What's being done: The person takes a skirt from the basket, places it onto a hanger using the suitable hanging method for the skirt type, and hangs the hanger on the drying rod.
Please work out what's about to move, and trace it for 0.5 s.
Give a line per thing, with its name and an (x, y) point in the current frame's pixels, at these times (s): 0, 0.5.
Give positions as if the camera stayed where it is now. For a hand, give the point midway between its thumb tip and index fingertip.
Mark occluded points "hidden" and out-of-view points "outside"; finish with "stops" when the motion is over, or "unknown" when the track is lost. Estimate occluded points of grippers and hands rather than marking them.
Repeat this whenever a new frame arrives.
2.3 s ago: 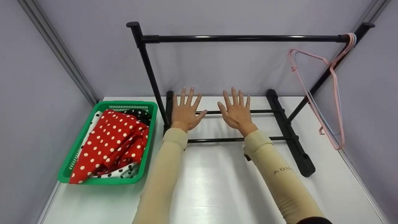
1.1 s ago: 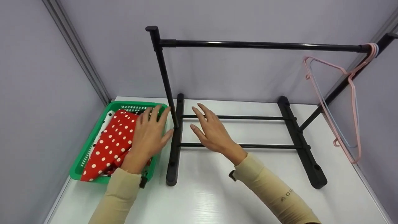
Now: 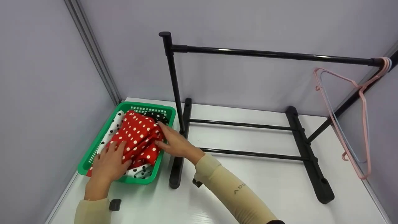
left hand: (130, 151) (124, 145)

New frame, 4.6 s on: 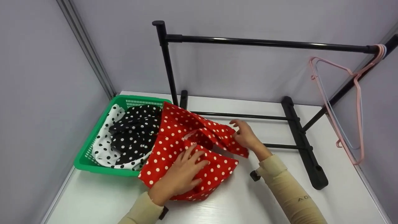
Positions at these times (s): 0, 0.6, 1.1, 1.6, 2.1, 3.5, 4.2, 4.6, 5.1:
red polka-dot skirt: (188, 148) (198, 155) (200, 153) (211, 138) (215, 133) (229, 132) (229, 124) (222, 118) (220, 130)
left hand: (207, 170) (200, 199) (188, 187) (186, 156) (205, 148) (217, 145) (190, 117) (190, 95) (203, 107)
right hand: (232, 128) (237, 133) (248, 133) (258, 125) (216, 154) (243, 130) (282, 107) (281, 104) (271, 112)

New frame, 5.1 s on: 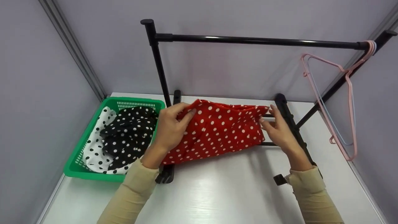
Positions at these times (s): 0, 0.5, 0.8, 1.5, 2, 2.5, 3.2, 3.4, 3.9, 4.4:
red polka-dot skirt: (215, 131) (196, 137) (210, 140) (230, 125) (227, 146) (224, 170) (227, 169) (228, 169) (227, 172) (224, 175)
left hand: (196, 108) (233, 143) (219, 162) (173, 117) (176, 164) (185, 205) (213, 192) (212, 193) (217, 182) (212, 131)
right hand: (265, 111) (236, 130) (247, 140) (275, 105) (270, 140) (272, 183) (273, 126) (265, 132) (246, 138) (247, 140)

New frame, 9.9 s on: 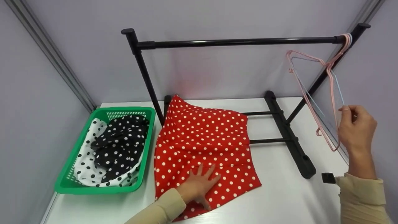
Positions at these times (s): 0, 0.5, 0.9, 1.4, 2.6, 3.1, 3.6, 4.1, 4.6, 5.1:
light blue wire hanger: (325, 93) (328, 94) (332, 91) (341, 88) hidden hidden (339, 111) (284, 124) (273, 122) (271, 129)
right hand: (342, 107) (353, 101) (355, 97) (368, 98) unknown

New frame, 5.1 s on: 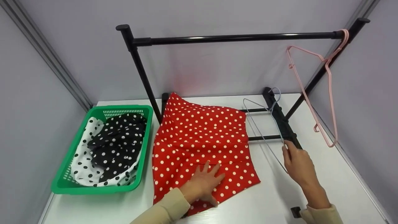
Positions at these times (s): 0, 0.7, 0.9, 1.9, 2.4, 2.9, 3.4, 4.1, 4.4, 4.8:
red polka-dot skirt: (202, 151) (202, 151) (202, 150) (188, 142) (189, 141) (202, 141) (206, 141) (206, 143) stops
light blue wire hanger: (269, 126) (269, 128) (267, 128) (269, 128) (260, 130) (249, 122) (251, 123) (237, 123) (232, 123) (246, 121)
left hand: (223, 188) (234, 180) (233, 177) (206, 137) (210, 133) (232, 148) (247, 152) (241, 161) (243, 163) (224, 178)
right hand: (282, 143) (278, 149) (278, 150) (280, 149) (267, 150) (251, 149) (248, 150) (241, 152) (239, 153) (248, 147)

